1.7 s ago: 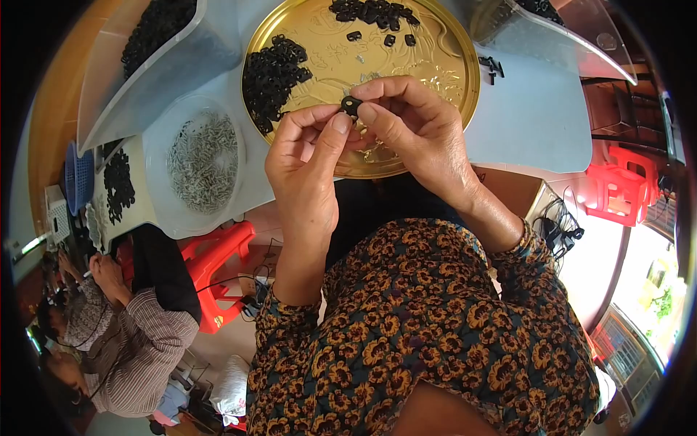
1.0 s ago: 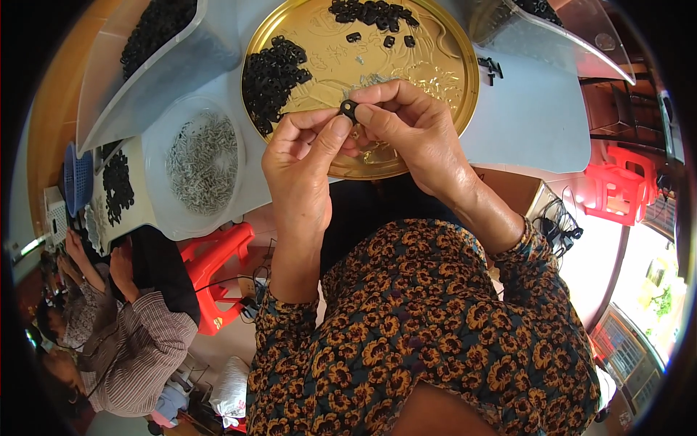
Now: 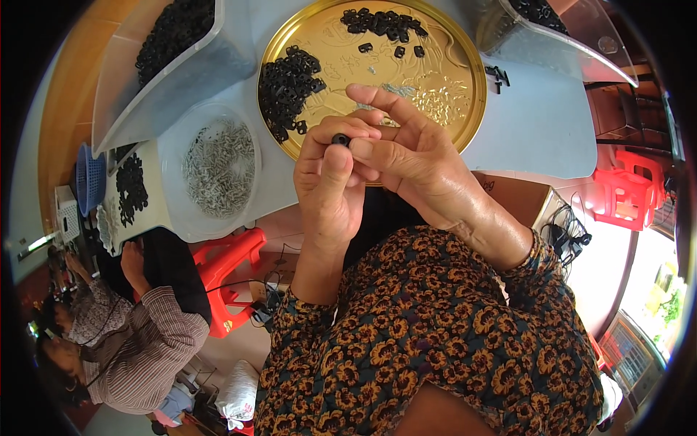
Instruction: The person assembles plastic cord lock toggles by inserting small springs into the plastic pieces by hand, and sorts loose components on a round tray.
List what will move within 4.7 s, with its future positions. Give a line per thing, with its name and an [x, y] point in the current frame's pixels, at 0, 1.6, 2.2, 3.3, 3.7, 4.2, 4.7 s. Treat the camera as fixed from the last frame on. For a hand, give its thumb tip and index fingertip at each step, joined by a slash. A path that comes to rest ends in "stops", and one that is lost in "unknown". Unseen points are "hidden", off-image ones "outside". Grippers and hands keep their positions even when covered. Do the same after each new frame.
black plastic cord lock plunger: [365, 48] [365, 48] hidden [377, 168] [326, 170] [330, 165] [332, 164]
left hand: [330, 156]/[360, 126] [314, 138]/[344, 148] [313, 144]/[342, 152] [374, 174]/[369, 163] [323, 177]/[319, 164] stops
right hand: [365, 145]/[354, 97] [418, 51]/[415, 42] [375, 44]/[379, 40] [418, 150]/[407, 131] [415, 111]/[415, 102] [371, 109]/[368, 103] [363, 102]/[363, 95]

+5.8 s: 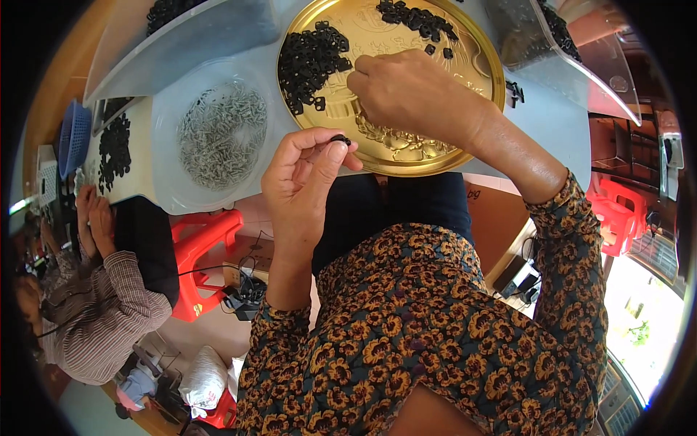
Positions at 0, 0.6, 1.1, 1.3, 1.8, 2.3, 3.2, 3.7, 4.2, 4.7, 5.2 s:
black plastic cord lock plunger: [341, 140] [359, 124] [374, 121] [375, 120] [374, 120] [372, 120] [367, 116] [374, 116] [381, 117] [358, 113] [358, 116]
left hand: [337, 148]/[337, 133] [355, 131]/[355, 115] [369, 128]/[366, 112] [370, 129]/[367, 112] [369, 128]/[365, 113] [368, 127]/[362, 111] [364, 122]/[359, 110] unknown
right hand: [375, 93]/[376, 88] [389, 103]/[378, 102] [392, 106]/[388, 110] [387, 110]/[388, 108] [384, 117]/[389, 108] [383, 116]/[392, 106] [394, 109]/[390, 90] [384, 125]/[380, 105] [392, 121]/[391, 91] [442, 41]/[440, 31] [422, 42]/[423, 33]

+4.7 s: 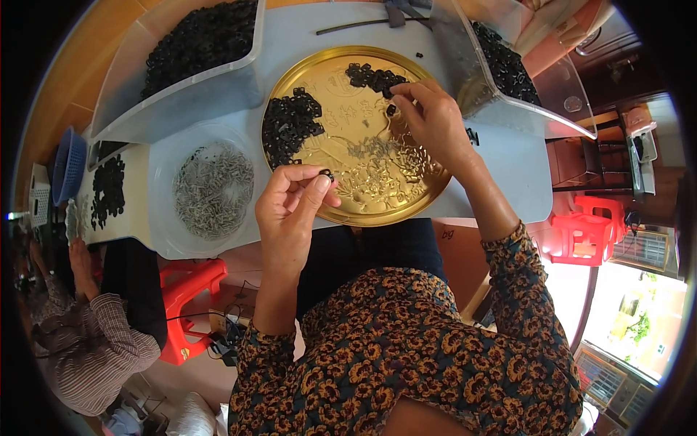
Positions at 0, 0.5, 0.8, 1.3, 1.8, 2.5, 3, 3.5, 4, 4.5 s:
black plastic cord lock plunger: [327, 174] [327, 177] [329, 178] [331, 172] [339, 175] [332, 170] [335, 169] [340, 167] [342, 170] hidden
black plastic cord lock housing: hidden [372, 103] [363, 104] [353, 113] [351, 141] [351, 151] [350, 159] [346, 163] [346, 165] [347, 186]
left hand: [323, 180]/[321, 173] [326, 182]/[321, 172] [327, 183]/[323, 173] [327, 178]/[326, 160] [335, 182]/[332, 165] [328, 176]/[322, 161] [333, 174]/[327, 162] [337, 172]/[333, 165] [340, 178]/[335, 168] [346, 191]/[361, 168]
right hand: [399, 100]/[397, 90] [382, 102]/[383, 93] [371, 103]/[369, 97] [368, 111]/[358, 105] [362, 146]/[350, 129] [363, 155]/[353, 140] [363, 165]/[354, 145] [358, 167]/[353, 153] [358, 168]/[354, 157] [366, 183]/[342, 146]

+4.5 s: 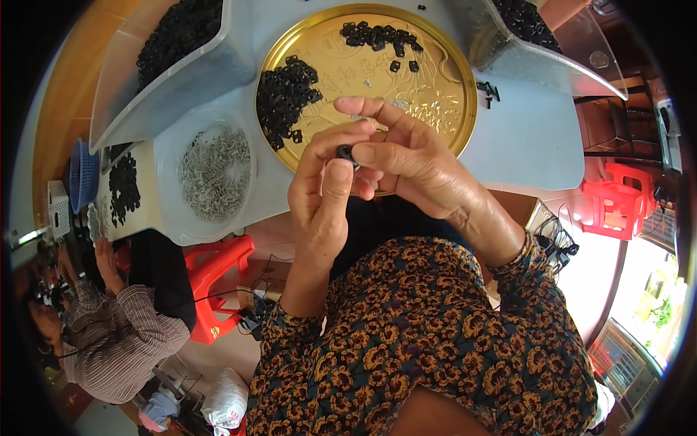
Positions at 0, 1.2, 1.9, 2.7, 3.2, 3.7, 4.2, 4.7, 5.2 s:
black plastic cord lock plunger: [394, 66] [394, 66] [370, 96] [338, 138] [336, 165] [304, 170] [315, 171] [335, 168] [347, 157]
left hand: [342, 161]/[361, 133] [317, 148]/[322, 128] unknown
right hand: [366, 150]/[341, 111] [414, 68]/[411, 60] [407, 69]/[404, 62] [349, 135]/[343, 123] [360, 167]/[356, 156] [448, 111]/[452, 111] [412, 127]/[417, 124] [414, 123]/[422, 122] [397, 131]/[387, 119]

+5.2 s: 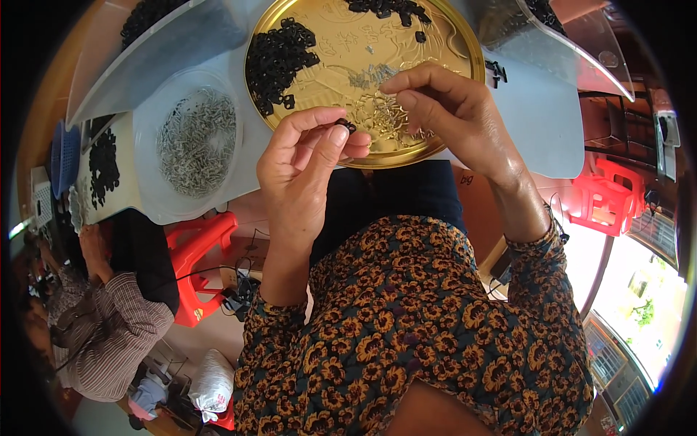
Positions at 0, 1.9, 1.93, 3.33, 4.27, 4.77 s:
black plastic cord lock plunger: [345, 125] [363, 122] [363, 122] [362, 111] [365, 116] [341, 119]
small metal spring: [391, 95] [365, 110] [365, 110] [369, 104] hidden hidden
left hand: [338, 130]/[341, 112] [355, 130]/[351, 104] [356, 129]/[351, 104] [357, 116]/[348, 95] [362, 120]/[350, 86] [336, 125]/[327, 96]
right hand: [401, 101]/[390, 88] [376, 114]/[365, 89] [375, 114]/[364, 89] [379, 115]/[371, 88] [379, 117]/[370, 87] [406, 14]/[401, 2]

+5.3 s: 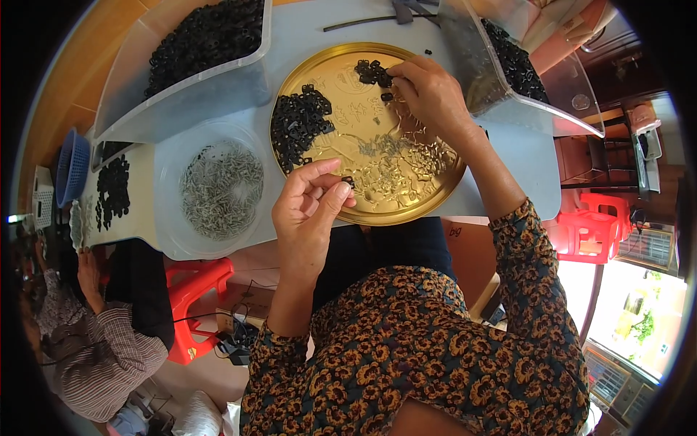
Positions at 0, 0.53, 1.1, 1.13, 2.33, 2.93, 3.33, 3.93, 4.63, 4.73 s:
black plastic cord lock plunger: [347, 182] [347, 180] [336, 167] [335, 165] [350, 163] [356, 164] [354, 165] hidden hidden hidden
black plastic cord lock housing: hidden [371, 82] [361, 94] [362, 97] [368, 152] [368, 156] [360, 160] [370, 172] [423, 122] [495, 64]
left hand: [345, 187]/[336, 162] [344, 186]/[337, 161] [337, 176]/[331, 155] [336, 174]/[330, 155] [344, 170]/[336, 153] [350, 169]/[339, 150] [350, 166]/[337, 147] [364, 173]/[383, 152] [352, 174]/[350, 147] [345, 177]/[342, 158]
right hand: [400, 79]/[395, 71] [383, 84]/[376, 76] [370, 101]/[365, 90] [369, 105]/[363, 93] [382, 157]/[367, 143] [379, 164]/[371, 145] [370, 166]/[367, 149] [388, 168]/[369, 129] [440, 127]/[434, 92] [508, 79]/[504, 57]

